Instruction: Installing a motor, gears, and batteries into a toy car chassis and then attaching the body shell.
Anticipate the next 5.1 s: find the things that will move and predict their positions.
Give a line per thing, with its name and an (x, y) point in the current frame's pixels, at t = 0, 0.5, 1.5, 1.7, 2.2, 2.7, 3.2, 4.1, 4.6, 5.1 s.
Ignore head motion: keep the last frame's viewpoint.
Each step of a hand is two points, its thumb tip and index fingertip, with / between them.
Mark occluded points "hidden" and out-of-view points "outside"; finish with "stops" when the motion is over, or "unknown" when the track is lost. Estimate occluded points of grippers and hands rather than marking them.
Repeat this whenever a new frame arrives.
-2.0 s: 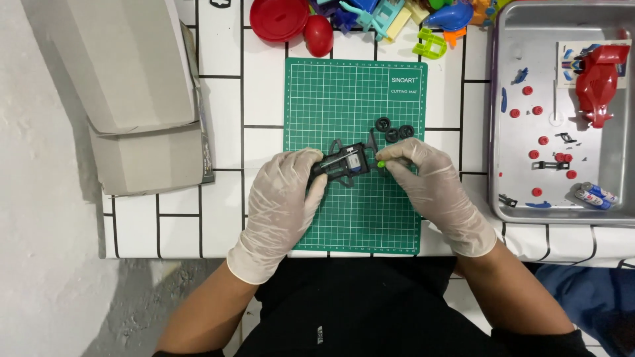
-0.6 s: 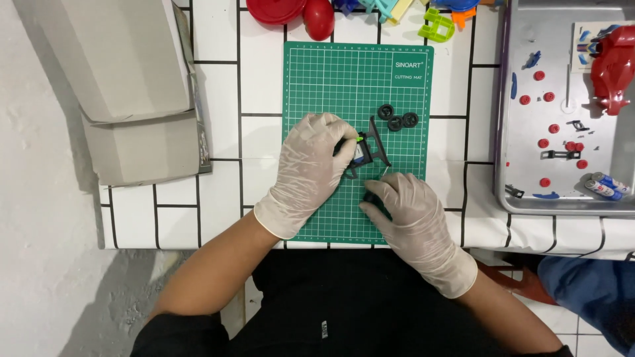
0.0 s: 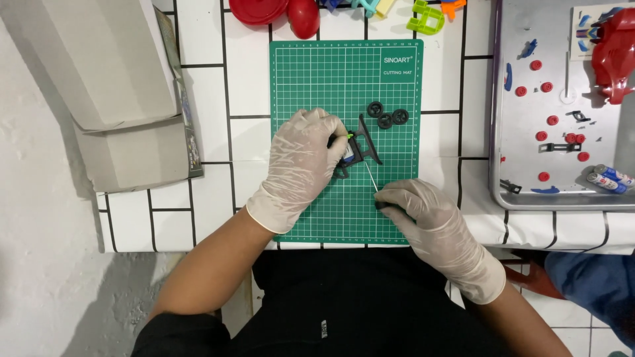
black toy car chassis: (345, 153) (344, 154) (342, 156) (341, 155) (342, 160) (338, 160) (330, 157) stops
small green gear: (350, 136) (350, 135) (351, 133) (350, 132) (349, 133) (346, 131) (339, 131) (344, 125) stops
black wheel with axle: (381, 202) (377, 200) (366, 179) (366, 178) (372, 173) (375, 168) (374, 166) (380, 160) stops
left hand: (345, 137)/(340, 144) (345, 138)/(339, 143) (346, 136)/(336, 147) (347, 136)/(335, 146) (349, 138)/(337, 146) (338, 139)/(339, 140) (347, 180)/(326, 123) (347, 173)/(338, 121) stops
right hand: (380, 208)/(374, 196) (375, 203)/(371, 195) (370, 179)/(366, 170) (369, 177)/(366, 169) (375, 172)/(369, 164) (381, 168)/(377, 156) (370, 173)/(374, 148) (374, 166)/(380, 144) stops

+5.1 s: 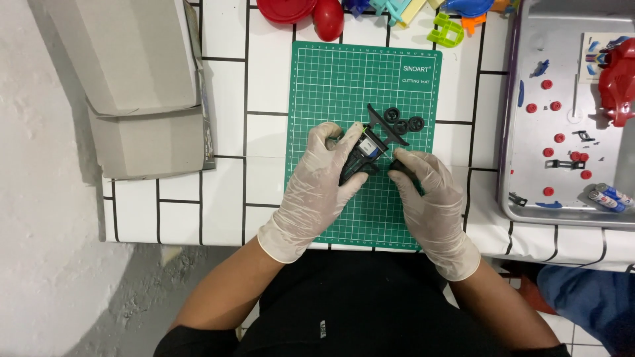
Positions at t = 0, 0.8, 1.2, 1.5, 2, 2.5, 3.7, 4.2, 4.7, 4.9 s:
black toy car chassis: (357, 159) (365, 161) (372, 169) (372, 177) (369, 161) (366, 162) (446, 68) (477, 70) (465, 64) (443, 69)
small green gear: (364, 128) (376, 128) (379, 140) (377, 149) (361, 127) (354, 133) hidden outside outside outside
black wheel with axle: (396, 166) (405, 163) (423, 163) (424, 166) (432, 132) (431, 127) outside outside outside (605, 1)
left hand: (364, 177)/(361, 122) (369, 179)/(371, 125) (366, 177)/(371, 128) (365, 201)/(374, 141) (344, 162)/(361, 120) (351, 138)/(343, 109) (414, 11)/outside (449, 52)/outside (434, 24)/outside (429, 25)/outside
right hand: (390, 172)/(398, 152) (396, 173)/(403, 152) (422, 176)/(428, 153) (426, 180)/(430, 156) (425, 147)/(440, 123) (424, 139)/(434, 112) (605, 10)/outside outside (563, 25)/outside outside

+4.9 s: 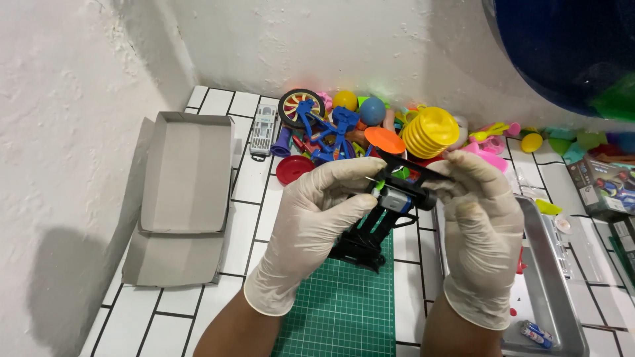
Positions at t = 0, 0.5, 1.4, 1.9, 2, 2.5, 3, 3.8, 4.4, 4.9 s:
black toy car chassis: (382, 216) (372, 207) (331, 173) (352, 183) (354, 182) (363, 188) (365, 190) (360, 193) (355, 193) (350, 205)
small green gear: (380, 184) (405, 184) (371, 204) (382, 227) (384, 228) (387, 232) (388, 232) (385, 237) (388, 239) (381, 249)
black wheel with axle: (427, 200) (407, 220) (328, 231) (334, 243) (335, 243) (339, 244) (339, 245) (334, 248) (339, 253) (330, 261)
left hand: (375, 201)/(377, 164) (280, 142)/(294, 111) (316, 182)/(360, 154) (345, 185)/(378, 165) (349, 186)/(374, 165) (360, 188)/(391, 170) (355, 191)/(378, 166) (358, 190)/(394, 170) (357, 197)/(394, 177) (337, 190)/(394, 185)
right hand: (464, 199)/(459, 155) (409, 193)/(406, 168) (368, 232)/(370, 189) (396, 224)/(397, 213) (399, 224)/(397, 213) (403, 223)/(401, 219) (399, 219)/(399, 229) (399, 227)/(399, 233) (396, 229)/(399, 243) (423, 252)/(417, 232)

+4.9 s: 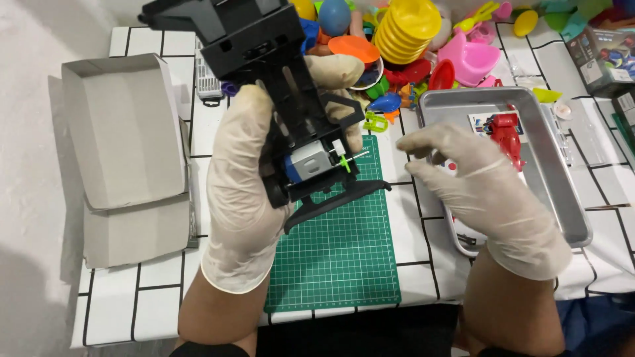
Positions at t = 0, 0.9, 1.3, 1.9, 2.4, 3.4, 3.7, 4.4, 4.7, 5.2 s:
black toy car chassis: (290, 109) (301, 92) (294, 84) (282, 81) (291, 82) (288, 83) (294, 83) (305, 81) stops
small green gear: (344, 163) (344, 158) (337, 139) (322, 143) (328, 143) (327, 149) (327, 148) (337, 143) stops
small black wheel: hidden (375, 170) (379, 95) (358, 127) (363, 123) (366, 125) (365, 124) (364, 122) (362, 125) (361, 127)
left hand: (256, 83)/(350, 70) (327, 109)/(357, 78) (325, 99)/(344, 66) (291, 78)/(337, 64) (297, 76)/(332, 55) (308, 86)/(342, 71) (308, 83)/(349, 73) (318, 85)/(342, 68) (320, 89)/(339, 76) (321, 89)/(344, 77)
right hand: (411, 166)/(401, 145) (373, 179)/(372, 172) (374, 108)/(377, 72) (364, 145)/(352, 102) (369, 136)/(359, 98) (379, 131)/(363, 106) (377, 132)/(365, 104) (372, 130)/(364, 102) (371, 134)/(365, 107) (368, 140)/(363, 111)

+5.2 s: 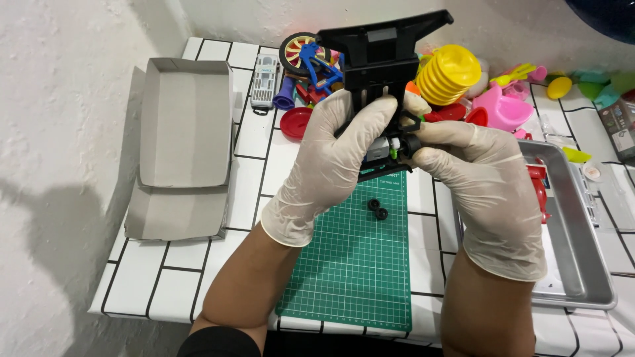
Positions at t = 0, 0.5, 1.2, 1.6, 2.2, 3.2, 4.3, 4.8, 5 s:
black toy car chassis: (377, 97) (378, 96) (364, 112) (361, 135) (371, 158) (388, 148) (354, 202) (349, 194) (349, 194)
small green gear: (394, 153) (394, 153) (403, 151) (390, 167) (396, 179) (396, 172) (344, 220) stops
black wheel with axle: hidden hidden (354, 162) (335, 171) (337, 181) (338, 175) hidden hidden hidden
small black wheel: (410, 145) (410, 144) (421, 145) (408, 164) (414, 176) (412, 169) (351, 220) stops
left hand: (390, 102)/(409, 97) (393, 103)/(413, 100) (387, 101)/(406, 94) (384, 108)/(402, 103) (389, 121)/(405, 110) (386, 116)/(399, 107) (336, 192)/(325, 184) (329, 190)/(317, 172) (328, 190)/(316, 175)
right hand: (415, 156)/(414, 131) (416, 154)/(414, 130) (426, 150)/(423, 124) (430, 167)/(408, 139) (441, 177)/(417, 171) (447, 176)/(423, 190) (391, 225)/(389, 209) (516, 196)/(518, 199) (521, 199)/(518, 201)

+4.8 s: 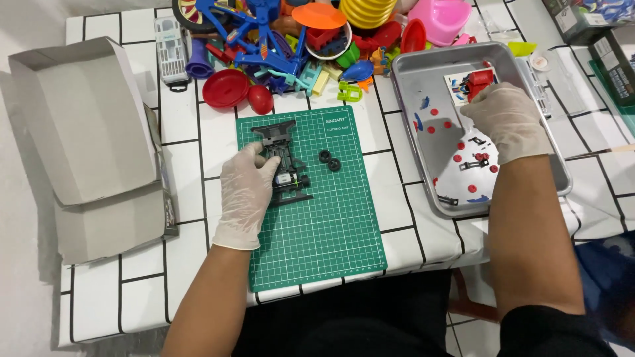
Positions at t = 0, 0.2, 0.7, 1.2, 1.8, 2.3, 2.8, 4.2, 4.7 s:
small black wheel: (324, 157) (324, 157) (324, 157) (324, 157) (325, 157) (302, 131) (291, 123) (300, 125) (303, 126)
thin metal axle rod: hidden hidden hidden hidden (409, 88) (326, 124) (307, 135) stops
left hand: (276, 157)/(259, 141) (275, 158)/(259, 144) (273, 156)/(264, 147) (274, 156)/(259, 151) (323, 163)/(326, 142) (310, 136)/(302, 115) (285, 122)/(292, 112) (297, 126)/(300, 119) (300, 128)/(300, 120)
right hand: (468, 111)/(471, 114) (475, 112)/(473, 115) (474, 116)/(481, 111) (464, 119)/(474, 120) (412, 95)/(413, 82) (329, 124)/(321, 115) (314, 141)/(308, 138) (319, 139)/(312, 139) (317, 136)/(310, 136)

